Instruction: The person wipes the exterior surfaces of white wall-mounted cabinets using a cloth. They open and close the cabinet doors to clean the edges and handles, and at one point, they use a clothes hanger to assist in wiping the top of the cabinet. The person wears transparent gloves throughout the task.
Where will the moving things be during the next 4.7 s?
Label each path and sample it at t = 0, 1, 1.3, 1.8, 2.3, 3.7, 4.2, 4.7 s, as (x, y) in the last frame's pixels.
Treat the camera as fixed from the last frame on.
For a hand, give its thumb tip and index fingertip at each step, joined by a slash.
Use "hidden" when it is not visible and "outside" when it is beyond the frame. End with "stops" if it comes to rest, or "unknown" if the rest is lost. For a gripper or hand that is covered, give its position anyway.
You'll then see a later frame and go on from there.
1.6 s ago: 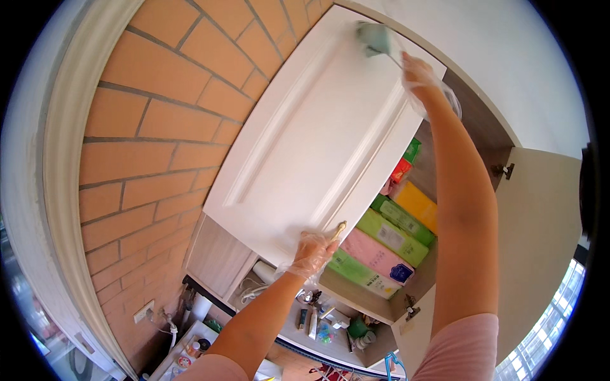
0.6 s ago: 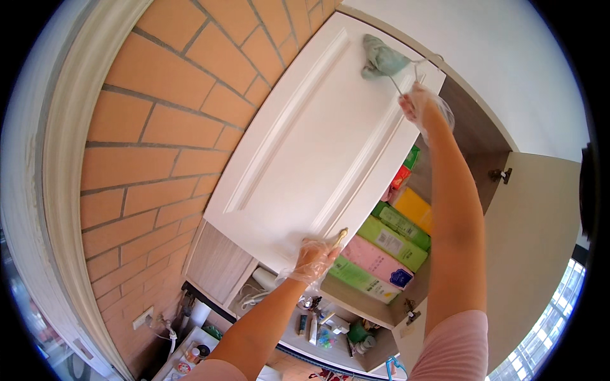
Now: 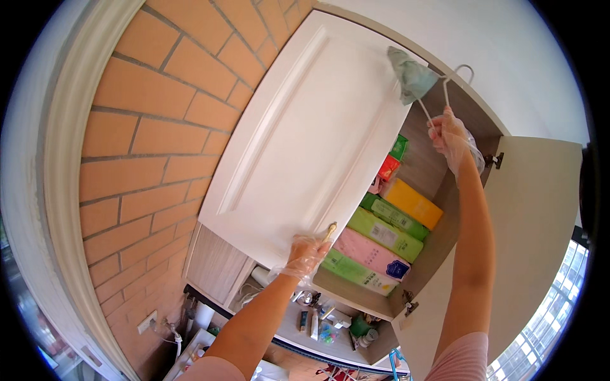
pale green cloth: (411, 75) (371, 43) (346, 40) (296, 187) (287, 303) (261, 350) (261, 347) (267, 356)
white clothes hanger: (434, 98) (390, 64) (371, 63) (314, 235) (314, 344) outside outside outside
white cabinet door with gold handle: (307, 146) (312, 147) (309, 147) (307, 154) (325, 310) stops
left hand: (329, 244)/(321, 248) (330, 245)/(321, 246) (329, 245)/(319, 249) (307, 254)/(306, 251) (229, 300)/(225, 280) (196, 305)/(207, 298) (199, 314)/(198, 312) (270, 335)/(262, 329)
right hand: (446, 106)/(432, 124) (398, 73)/(392, 76) (379, 77)/(375, 80) (326, 272)/(352, 244) (325, 365)/(338, 338) outside outside outside

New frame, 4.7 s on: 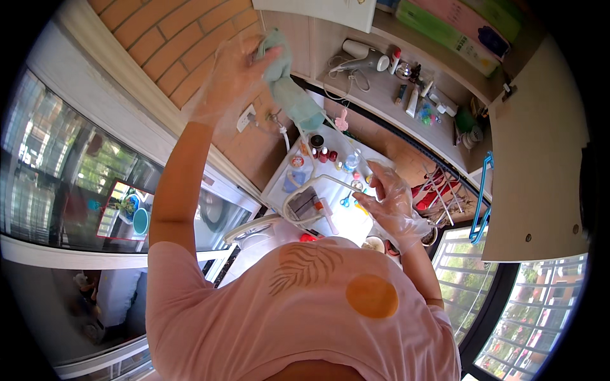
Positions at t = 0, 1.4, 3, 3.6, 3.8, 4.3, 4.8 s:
pale green cloth: (286, 84) (310, 153) (327, 170) (317, 164) (313, 165) (327, 176) (322, 183)
white clothes hanger: (330, 157) (328, 202) (327, 213) (329, 210) (327, 209) (331, 214) (329, 219)
left hand: (279, 55)/(275, 53) (306, 141)/(320, 142) (313, 188)/(308, 154) (317, 179)/(325, 176) (308, 176)/(320, 174) (315, 183)/(327, 191) (302, 191)/(306, 200)
right hand: (355, 196)/(368, 164) (336, 189)/(333, 172) (349, 159)/(345, 156) (320, 170)/(317, 166) (325, 164)/(323, 160) (321, 150)/(315, 154) (323, 169)/(311, 178)

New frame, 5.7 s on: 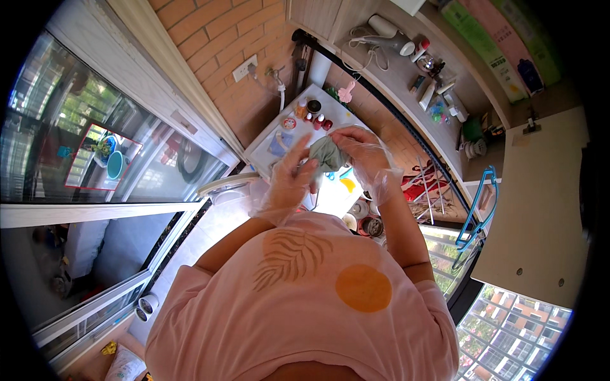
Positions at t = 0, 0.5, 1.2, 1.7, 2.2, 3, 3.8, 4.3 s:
pale green cloth: (328, 153) (324, 155) (295, 130) (296, 70) (323, 29) hidden hidden hidden
white clothes hanger: (324, 195) (316, 197) (304, 180) (329, 156) (358, 138) hidden hidden hidden
left hand: (314, 161)/(314, 142) (310, 161)/(307, 143) (296, 132)/(296, 117) (280, 43)/(301, 55) outside/(339, 13) outside outside outside
right hand: (335, 138)/(330, 132) (314, 126)/(308, 126) (302, 148)/(303, 125) (346, 151)/(345, 116) (391, 172)/(341, 134) unknown

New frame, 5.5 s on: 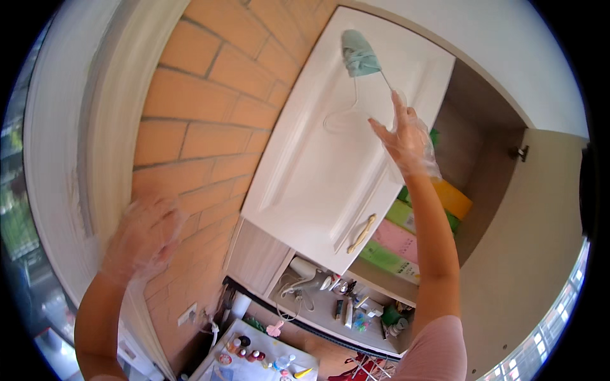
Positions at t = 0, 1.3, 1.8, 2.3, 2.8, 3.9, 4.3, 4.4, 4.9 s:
pale green cloth: (359, 54) (249, 278) (253, 314) (250, 337) (285, 315) (363, 39) (389, 52) (405, 60) (361, 42)
white clothes hanger: (373, 94) (296, 312) (286, 348) (281, 366) (316, 336) (367, 66) (395, 78) (409, 86) (369, 63)
left hand: (166, 235)/(176, 221) (234, 297)/(241, 287) (239, 307)/(243, 296) (227, 319)/(245, 314) (265, 341)/(276, 298) (139, 245)/(144, 230) (140, 247)/(140, 241) stops
right hand: (376, 126)/(397, 96) (316, 349)/(311, 306) (303, 368)/(313, 334) outside/(306, 350) (328, 348)/(348, 329) (366, 80)/(379, 67) (392, 89)/(405, 82) (401, 100)/(414, 92) (370, 73)/(383, 63)

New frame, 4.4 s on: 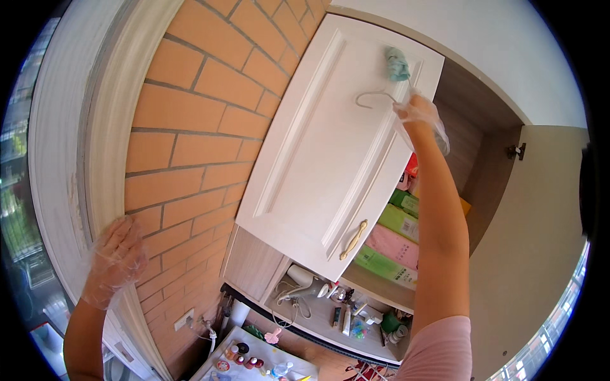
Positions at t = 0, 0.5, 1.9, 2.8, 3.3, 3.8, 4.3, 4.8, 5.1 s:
pale green cloth: (396, 64) (352, 49) (317, 135) (311, 201) (321, 226) (327, 218) (337, 310) (379, 324) (366, 329)
white clothes hanger: (402, 90) (361, 69) (336, 161) (338, 222) (330, 260) (337, 251) (339, 345) (376, 359) (368, 365)
white cabinet door with gold handle: (333, 144) (333, 144) (333, 144) (333, 144) (333, 144) (333, 144) (333, 144) (314, 188) (229, 160)
left hand: (137, 249)/(137, 243) (139, 249)/(139, 243) (136, 246)/(135, 239) (138, 247)/(139, 236) (161, 343)/(160, 341) (176, 352)/(175, 350) (317, 257)/(312, 243) (338, 257)/(324, 245) (226, 248)/(213, 225)
right hand: (394, 105)/(407, 96) (363, 79)/(375, 69) (350, 181)/(350, 151) (354, 241)/(348, 212) (331, 276)/(345, 253) (337, 275)/(345, 250) (330, 365)/(352, 341) (365, 379)/(386, 358) outside/(376, 364)

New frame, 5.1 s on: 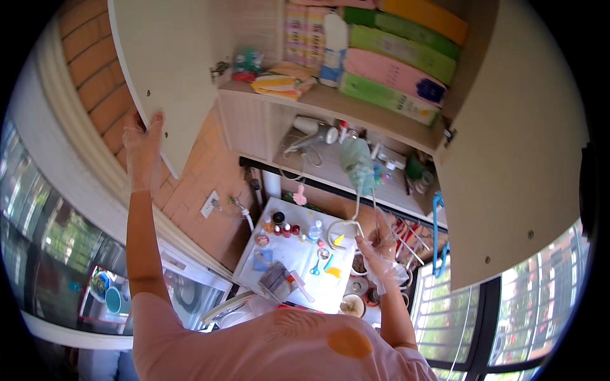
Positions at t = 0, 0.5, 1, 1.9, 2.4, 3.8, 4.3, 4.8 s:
pale green cloth: (357, 165) (330, 170) (274, 171) (167, 91) (175, 91) outside (216, 148) (260, 191)
white clothes hanger: (367, 211) (344, 212) (300, 214) (153, 131) (159, 119) outside (275, 180) (336, 275)
white cabinet door with gold handle: (162, 52) (148, 31) (146, 36) (145, 26) (133, 28) (147, 24) (154, 69) (154, 69)
left hand: (165, 113)/(154, 103) (135, 132)/(119, 111) (131, 151)/(126, 126) (133, 163)/(137, 157) (134, 162)/(138, 157) (139, 164)/(141, 158) (183, 151)/(206, 137) (250, 167)/(258, 170)
right hand: (357, 240)/(377, 211) (339, 244)/(356, 212) (294, 240)/(309, 205) (138, 150)/(160, 124) (148, 129)/(173, 114) (167, 9)/(186, 3) (305, 190)/(257, 193) (355, 305)/(353, 279)

